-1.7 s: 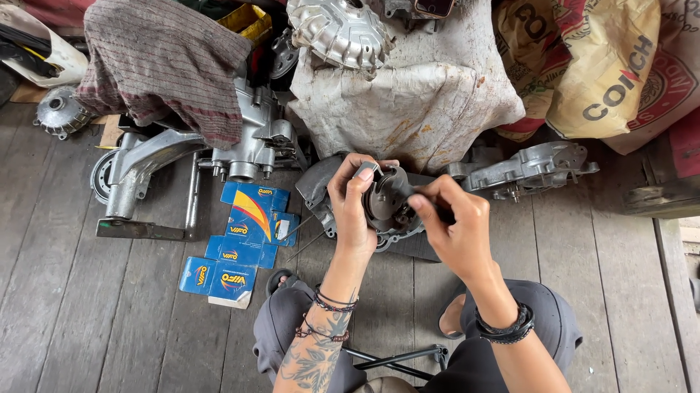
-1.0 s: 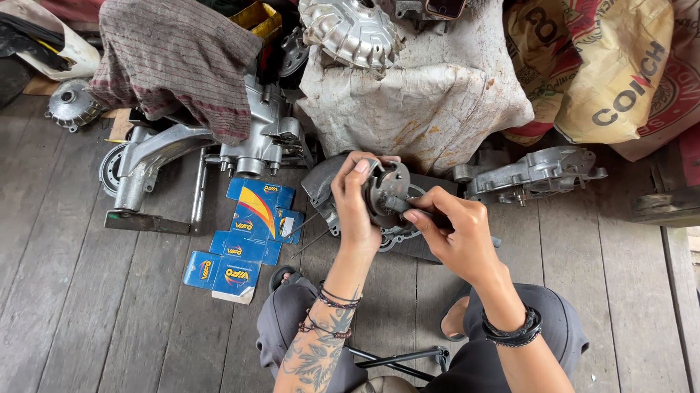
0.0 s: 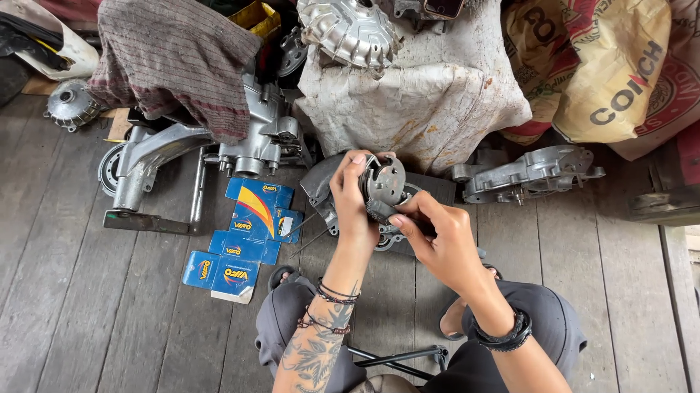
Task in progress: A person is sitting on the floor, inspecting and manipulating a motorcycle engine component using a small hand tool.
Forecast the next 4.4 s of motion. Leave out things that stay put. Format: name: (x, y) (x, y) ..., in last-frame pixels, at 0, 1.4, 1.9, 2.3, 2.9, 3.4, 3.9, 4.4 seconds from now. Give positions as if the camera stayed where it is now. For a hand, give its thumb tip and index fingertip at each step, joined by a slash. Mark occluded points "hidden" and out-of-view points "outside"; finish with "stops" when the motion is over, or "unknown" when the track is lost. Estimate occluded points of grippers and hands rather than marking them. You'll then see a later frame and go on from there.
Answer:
round metal piston: (383, 187) (385, 194) (383, 195) (386, 196) (383, 194) (391, 194) (396, 199) (394, 200)
small black-handled brush: (401, 218) (437, 194) (436, 187) (437, 190) (436, 191) (449, 195) (432, 208) (445, 198)
left hand: (359, 157)/(375, 165) (368, 161)/(382, 172) (365, 163)/(380, 174) (371, 168)/(384, 178) (365, 164)/(378, 174) (371, 160)/(384, 169) (391, 164)/(395, 179) (389, 163)/(395, 178)
right hand: (395, 215)/(400, 217) (430, 193)/(434, 196) (429, 184)/(431, 189) (431, 189)/(436, 203) (431, 191)/(440, 208) (437, 196)/(436, 185) (425, 217)/(430, 200) (439, 205)/(451, 191)

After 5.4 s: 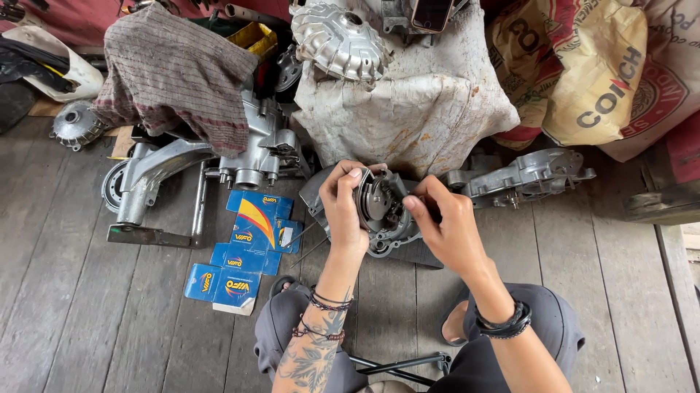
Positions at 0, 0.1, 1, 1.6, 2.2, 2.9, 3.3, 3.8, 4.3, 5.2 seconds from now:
small black-handled brush: (413, 200) (404, 209) (415, 201) (410, 208) (413, 213) (399, 223) (418, 218) (424, 196) (433, 198) (421, 205)
left hand: (357, 169)/(366, 179) (356, 170)/(366, 180) (358, 174)/(367, 182) (353, 173)/(364, 181) (357, 167)/(368, 179) (355, 166)/(364, 177) (357, 169)/(368, 178) (355, 171)/(368, 180) (370, 175)/(378, 187) (345, 168)/(359, 175)
right hand: (408, 197)/(413, 205) (400, 205)/(407, 214) (407, 196)/(414, 212) (402, 203)/(409, 217) (404, 213)/(415, 216) (390, 222)/(399, 223) (410, 215)/(422, 222) (412, 197)/(419, 203) (425, 197)/(434, 205) (412, 203)/(424, 213)

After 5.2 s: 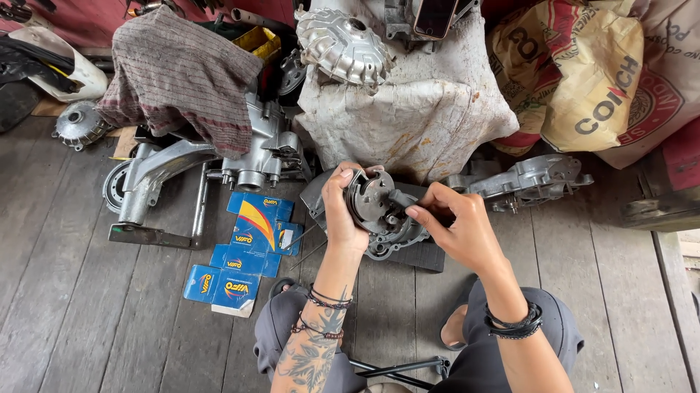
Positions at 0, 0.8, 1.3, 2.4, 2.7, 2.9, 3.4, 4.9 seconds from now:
round metal piston: (370, 200) (379, 204) (383, 204) (381, 204) (379, 203) (379, 204) (380, 206) (386, 208)
small black-handled brush: (421, 207) (425, 205) (423, 213) (421, 212) (419, 212) (422, 204) (424, 205) (442, 217)
left hand: (346, 171)/(360, 178) (364, 174)/(372, 186) (366, 173)/(374, 188) (367, 174)/(375, 187) (366, 175)/(374, 185) (368, 173)/(376, 186) (368, 176)/(373, 190) (399, 193)/(399, 200)
right hand: (412, 206)/(424, 215) (411, 214)/(423, 200) (410, 221)/(419, 208) (412, 213)/(423, 218) (408, 212)/(420, 219) (411, 204)/(420, 209) (414, 198)/(423, 211) (435, 217)/(448, 225)

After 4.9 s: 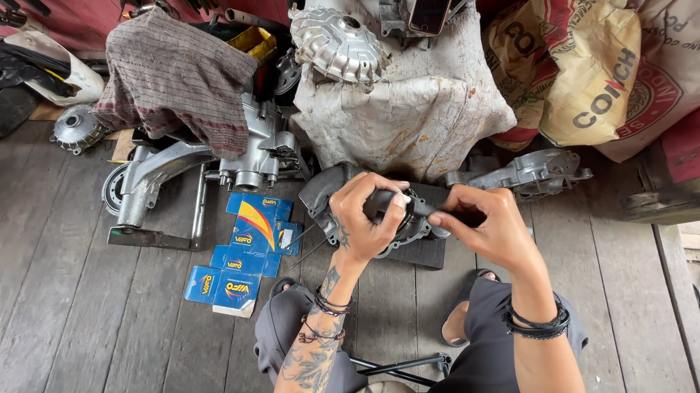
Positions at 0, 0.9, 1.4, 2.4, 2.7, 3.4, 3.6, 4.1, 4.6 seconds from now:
round metal piston: (387, 206) (389, 207) (389, 210) (386, 215) (386, 217) (389, 221) (389, 221) (388, 217) (386, 213)
small black-handled brush: (443, 215) (447, 211) (446, 221) (446, 222) (447, 216) (447, 230) (445, 234) (446, 222) (445, 218)
left hand: (400, 192)/(399, 199) (401, 195)/(400, 200) (403, 198)/(402, 203) (399, 203)/(400, 206) (399, 205)/(399, 208) (402, 211)/(399, 213) (401, 211)/(400, 213) (401, 205)/(399, 207) (397, 202)/(397, 205)
right hand: (436, 215)/(450, 224) (438, 211)/(450, 217) (437, 221)/(451, 227) (436, 224)/(449, 228) (437, 220)/(451, 226) (436, 233)/(451, 237) (432, 238)/(449, 241) (437, 226)/(450, 228) (438, 221)/(452, 226)

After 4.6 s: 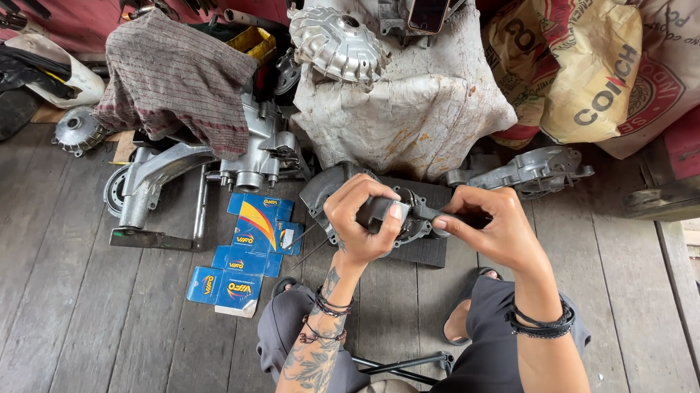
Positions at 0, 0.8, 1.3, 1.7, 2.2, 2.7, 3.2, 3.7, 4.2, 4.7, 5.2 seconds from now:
left hand: (398, 202)/(398, 204) (398, 198)/(395, 202) (397, 198)/(396, 202) (396, 201)/(396, 203) (387, 199)/(396, 206) (386, 198)/(397, 207) (384, 201)/(398, 209) (387, 200)/(400, 208) (382, 199)/(398, 209) (380, 197)/(397, 207) (370, 190)/(390, 199)
right hand: (439, 220)/(453, 225) (435, 216)/(449, 222) (435, 215)/(450, 220) (432, 223)/(448, 225) (429, 225)/(444, 227) (431, 231)/(446, 231) (427, 235)/(445, 233) (435, 225)/(451, 224) (433, 227)/(448, 228) (434, 228)/(449, 230) (425, 231)/(440, 227)

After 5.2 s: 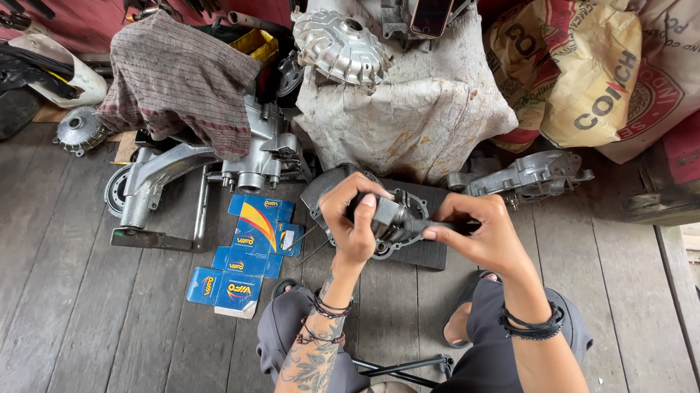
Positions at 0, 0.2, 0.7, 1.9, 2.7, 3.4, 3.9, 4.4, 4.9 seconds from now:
small black-handled brush: (436, 227) (425, 232) (427, 219) (426, 211) (428, 211) (422, 209) (428, 201) (418, 218) (428, 201)
left hand: (371, 191)/(390, 200) (362, 187)/(382, 198) (362, 185)/(380, 195) (363, 178)/(377, 189) (367, 175)/(382, 188) (363, 173)/(378, 186) (363, 175)/(377, 188) (363, 174)/(377, 189) (355, 177)/(368, 186)
right hand: (425, 232)/(439, 228) (411, 238)/(425, 234) (417, 223)/(430, 220) (417, 221)/(424, 207) (417, 219)/(422, 204) (408, 226)/(425, 203) (414, 216)/(433, 193) (401, 234)/(417, 211) (413, 197)/(422, 207)

